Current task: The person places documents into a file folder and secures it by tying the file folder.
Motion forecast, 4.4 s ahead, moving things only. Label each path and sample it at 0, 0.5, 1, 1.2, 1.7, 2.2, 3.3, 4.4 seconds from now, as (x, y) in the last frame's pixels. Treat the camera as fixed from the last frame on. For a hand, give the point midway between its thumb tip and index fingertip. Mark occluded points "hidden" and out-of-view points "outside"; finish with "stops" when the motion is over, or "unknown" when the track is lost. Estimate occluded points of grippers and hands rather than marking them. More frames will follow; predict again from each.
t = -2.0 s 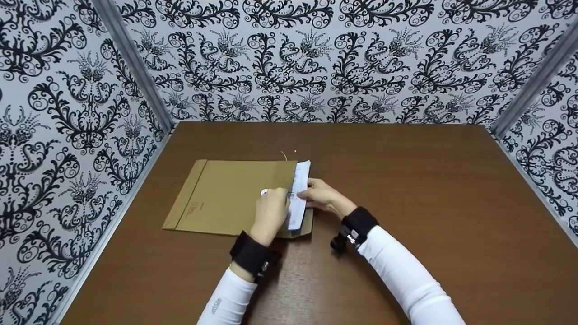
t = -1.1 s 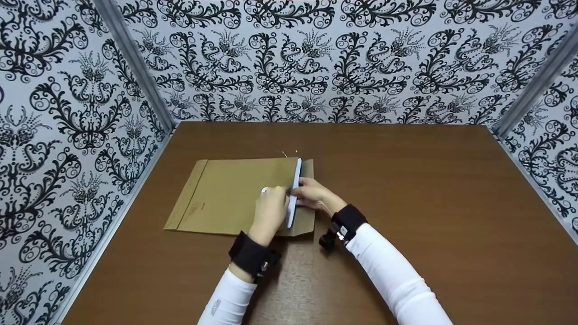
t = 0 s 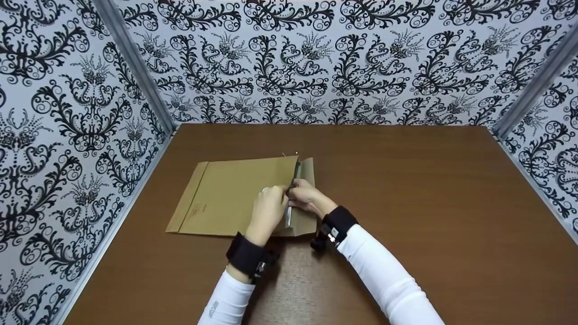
left hand: (288, 196) (288, 194) (288, 194) (289, 193) (292, 198) (293, 206) (277, 212) (260, 216)
right hand: (287, 194) (290, 196) (286, 194) (291, 190) (306, 189) (313, 197) (310, 195) (292, 216)

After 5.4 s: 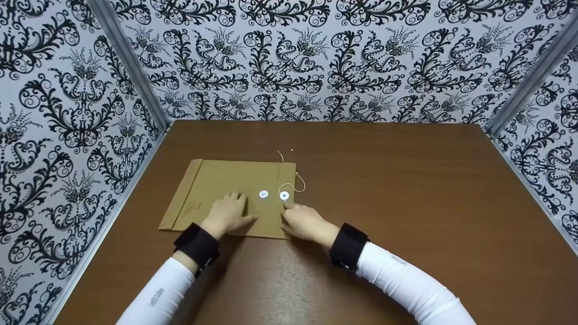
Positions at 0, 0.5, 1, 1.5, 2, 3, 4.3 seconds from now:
brown string-tie file folder: (233, 198) (233, 198) (233, 197) (233, 198) (233, 198) (243, 207) (301, 232)
left hand: (252, 209) (272, 192) (279, 186) (282, 181) (282, 181) (281, 181) (290, 189)
right hand: (287, 227) (287, 230) (286, 228) (282, 227) (267, 237) (297, 235) (341, 212)

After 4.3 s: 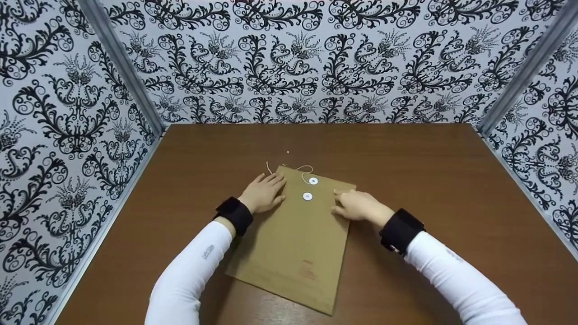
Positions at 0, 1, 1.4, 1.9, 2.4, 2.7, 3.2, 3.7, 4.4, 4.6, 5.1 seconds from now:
brown string-tie file folder: (299, 233) (323, 229) stops
white folder tie string: (307, 166) (307, 166) (307, 166) (307, 166) (307, 166) (311, 162) (308, 164) (305, 168) (300, 182) (300, 184) (304, 194)
right hand: (338, 212) (341, 195) (336, 198) stops

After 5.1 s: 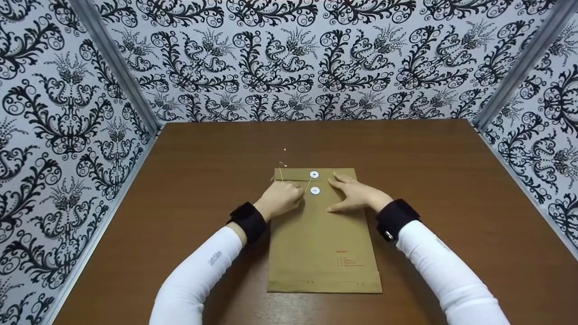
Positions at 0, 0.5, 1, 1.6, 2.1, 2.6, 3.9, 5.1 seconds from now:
white folder tie string: (300, 192) (302, 203) (307, 211) (312, 214) (319, 211) (321, 212) (322, 230) (322, 230)
left hand: (299, 199) (299, 213) (301, 222) (310, 229) (322, 228) (324, 229) (303, 191) (307, 190)

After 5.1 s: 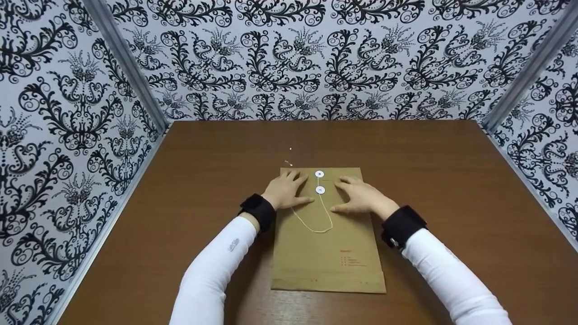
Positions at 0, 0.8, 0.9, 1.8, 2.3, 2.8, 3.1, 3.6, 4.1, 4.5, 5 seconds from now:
white folder tie string: (326, 230) (327, 228) (327, 228) (331, 222) (335, 218) (343, 210) (348, 202) (346, 192) (344, 187) (340, 184) (335, 183)
right hand: (335, 198) (331, 216) (332, 215) (336, 209) (338, 208) (346, 206) (350, 197) (348, 189) (342, 183) (339, 179) (333, 176)

